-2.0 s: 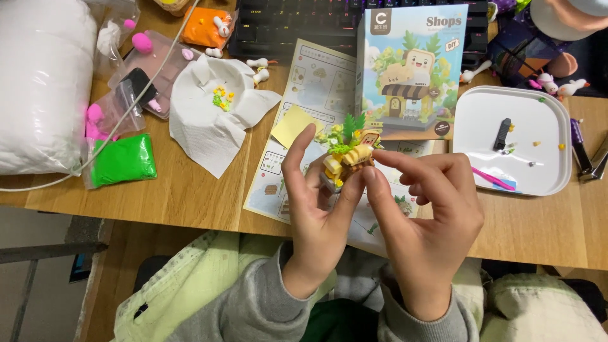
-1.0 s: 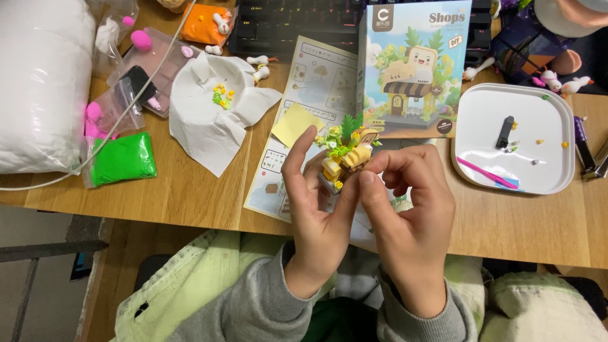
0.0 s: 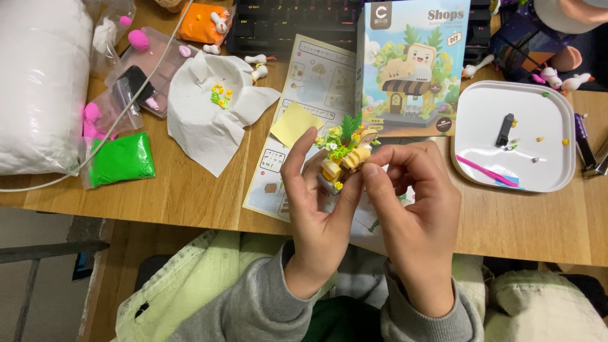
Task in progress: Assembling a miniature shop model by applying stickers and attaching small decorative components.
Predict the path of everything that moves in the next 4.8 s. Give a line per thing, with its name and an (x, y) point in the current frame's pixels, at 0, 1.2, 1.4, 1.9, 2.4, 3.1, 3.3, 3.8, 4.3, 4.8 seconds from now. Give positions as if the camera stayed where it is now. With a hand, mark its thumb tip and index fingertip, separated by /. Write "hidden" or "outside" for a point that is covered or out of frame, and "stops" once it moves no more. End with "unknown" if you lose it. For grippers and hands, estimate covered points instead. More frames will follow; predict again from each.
miniature brick bakery shop model: (345, 154) (344, 156) (345, 156) (344, 152) (345, 147) (336, 150) (335, 150) (335, 150) (331, 153) (331, 156)
left hand: (358, 177)/(312, 134) (358, 178)/(316, 140) (359, 178)/(317, 141) (357, 175)/(309, 132) (350, 169)/(306, 126) (348, 173)/(298, 137) (346, 172)/(296, 137) (348, 175)/(295, 138) (349, 177)/(295, 149) (349, 178)/(293, 151)
right hand: (371, 166)/(372, 163) (370, 164)/(373, 165) (370, 164)/(373, 165) (369, 161)/(382, 162) (366, 156)/(379, 157) (356, 158)/(366, 155) (355, 158)/(368, 148) (355, 163)/(362, 157) (356, 166)/(356, 167) (356, 172)/(355, 176)

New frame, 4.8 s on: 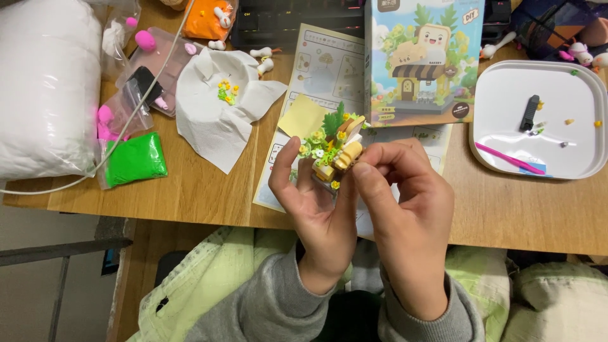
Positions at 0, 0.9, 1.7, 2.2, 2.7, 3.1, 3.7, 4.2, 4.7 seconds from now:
miniature brick bakery shop model: (334, 149) (334, 148) (333, 149) (337, 140) stops
left hand: (354, 172)/(295, 146) (353, 172)/(296, 144) (351, 171)/(296, 143) (343, 163)/(290, 126) (346, 165)/(298, 123) (349, 165)/(301, 123) (349, 163)/(302, 121) stops
right hand: (362, 165)/(361, 169) (359, 162)/(360, 164) (358, 159)/(365, 156) (358, 158)/(369, 144) (356, 146)/(363, 141) (358, 142)/(365, 143) (364, 139)/(371, 138) (362, 181)/(352, 149) (357, 142)/(368, 134)

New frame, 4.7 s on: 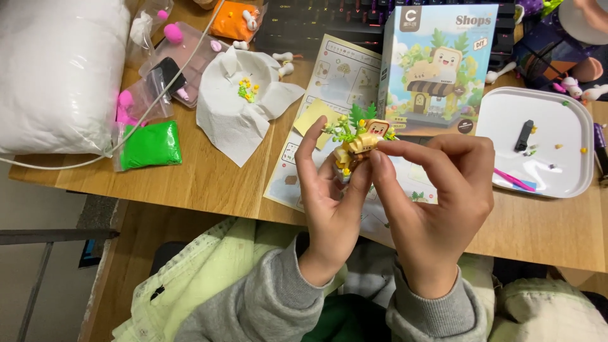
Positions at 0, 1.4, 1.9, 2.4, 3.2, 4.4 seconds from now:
miniature brick bakery shop model: (360, 141) (370, 142) (381, 149) (374, 154) (372, 156) (379, 159)
left hand: (365, 164)/(325, 122) (371, 164)/(328, 123) (379, 173)/(335, 126) (374, 175)/(335, 128) (375, 175)/(334, 127) (382, 180)/(344, 131)
right hand: (379, 145)/(390, 139) (386, 148)/(409, 143) (399, 161)/(428, 134) (578, 244)/(601, 231) outside (463, 212)/(498, 167)

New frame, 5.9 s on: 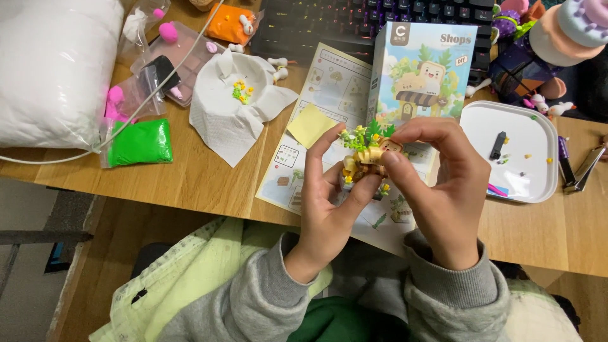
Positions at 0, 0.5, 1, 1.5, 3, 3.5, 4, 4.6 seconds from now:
miniature brick bakery shop model: (369, 155) (375, 158) (378, 158) (379, 158) (374, 142) (377, 155) (368, 162) (371, 177)
pink plastic tweezers: (494, 189) (494, 189) (494, 189) (494, 189) (494, 189) (494, 189) (494, 189) (443, 188)
left hand: (372, 179)/(345, 129) (372, 179)/(346, 129) (374, 181)/(349, 129) (373, 181)/(349, 130) (371, 165)/(349, 116) (373, 178)/(348, 124) (363, 173)/(346, 118) (381, 200)/(380, 150)
right hand: (388, 148)/(400, 139) (381, 155)/(399, 120) (376, 160)/(403, 119) (373, 161)/(400, 122) (376, 141)/(390, 100) (407, 164)/(407, 125) (488, 187)/(489, 184) (441, 191)/(437, 186)

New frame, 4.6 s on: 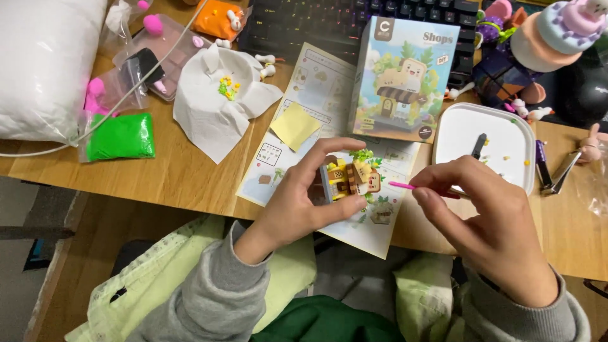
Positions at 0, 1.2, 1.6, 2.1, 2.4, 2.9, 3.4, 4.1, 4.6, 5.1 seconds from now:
miniature brick bakery shop model: (352, 178) (348, 187) (346, 186) (341, 182) (341, 186) (341, 186) (341, 184) (317, 168) (281, 153) (288, 151)
pink plastic tweezers: (423, 190) (393, 180) (397, 178) (389, 171) (391, 169) (391, 175) (422, 180) (477, 174) stops
left hand: (362, 201)/(362, 151) (359, 209)/(365, 165) (359, 208)/(365, 165) (354, 205)/(356, 158) (355, 207)/(358, 162) (355, 209)/(358, 165) (353, 207)/(354, 159) (314, 163)/(312, 116) (270, 152)/(257, 98) (276, 149)/(269, 101)
right hand: (422, 193)/(417, 188) (390, 184)/(388, 179) (394, 182)/(390, 179) (382, 175)/(379, 174) (382, 174)/(378, 171) (382, 180)/(377, 177) (415, 184)/(412, 178) (471, 174)/(466, 159) (335, 58)/(318, 30) (357, 95)/(332, 52)

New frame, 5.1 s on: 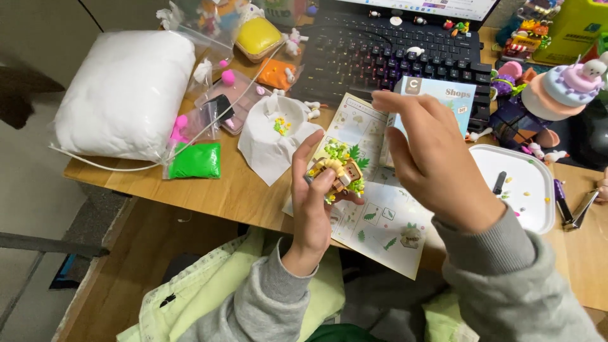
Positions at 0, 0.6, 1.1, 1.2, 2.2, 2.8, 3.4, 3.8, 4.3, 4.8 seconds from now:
miniature brick bakery shop model: (337, 173) (366, 178) (396, 179) (402, 179) (405, 155) (403, 166) (391, 144) (385, 122) (389, 130) (402, 149)
left hand: (331, 170)/(323, 135) (350, 186)/(347, 141) (376, 195)/(367, 157) (383, 200)/(369, 161) (394, 187)/(376, 148) (392, 198)/(380, 168) (367, 161)/(359, 146) (383, 156)/(360, 126) (382, 159)/(372, 136) (385, 175)/(379, 149)
right hand: (395, 132)/(377, 101) (413, 207)/(408, 173) (431, 194)/(423, 167) (438, 193)/(430, 168) (439, 155)/(435, 139) (449, 175)/(446, 155) (432, 170)/(422, 151) (441, 161)/(432, 145) (434, 158)/(424, 146) (417, 159)/(418, 110)

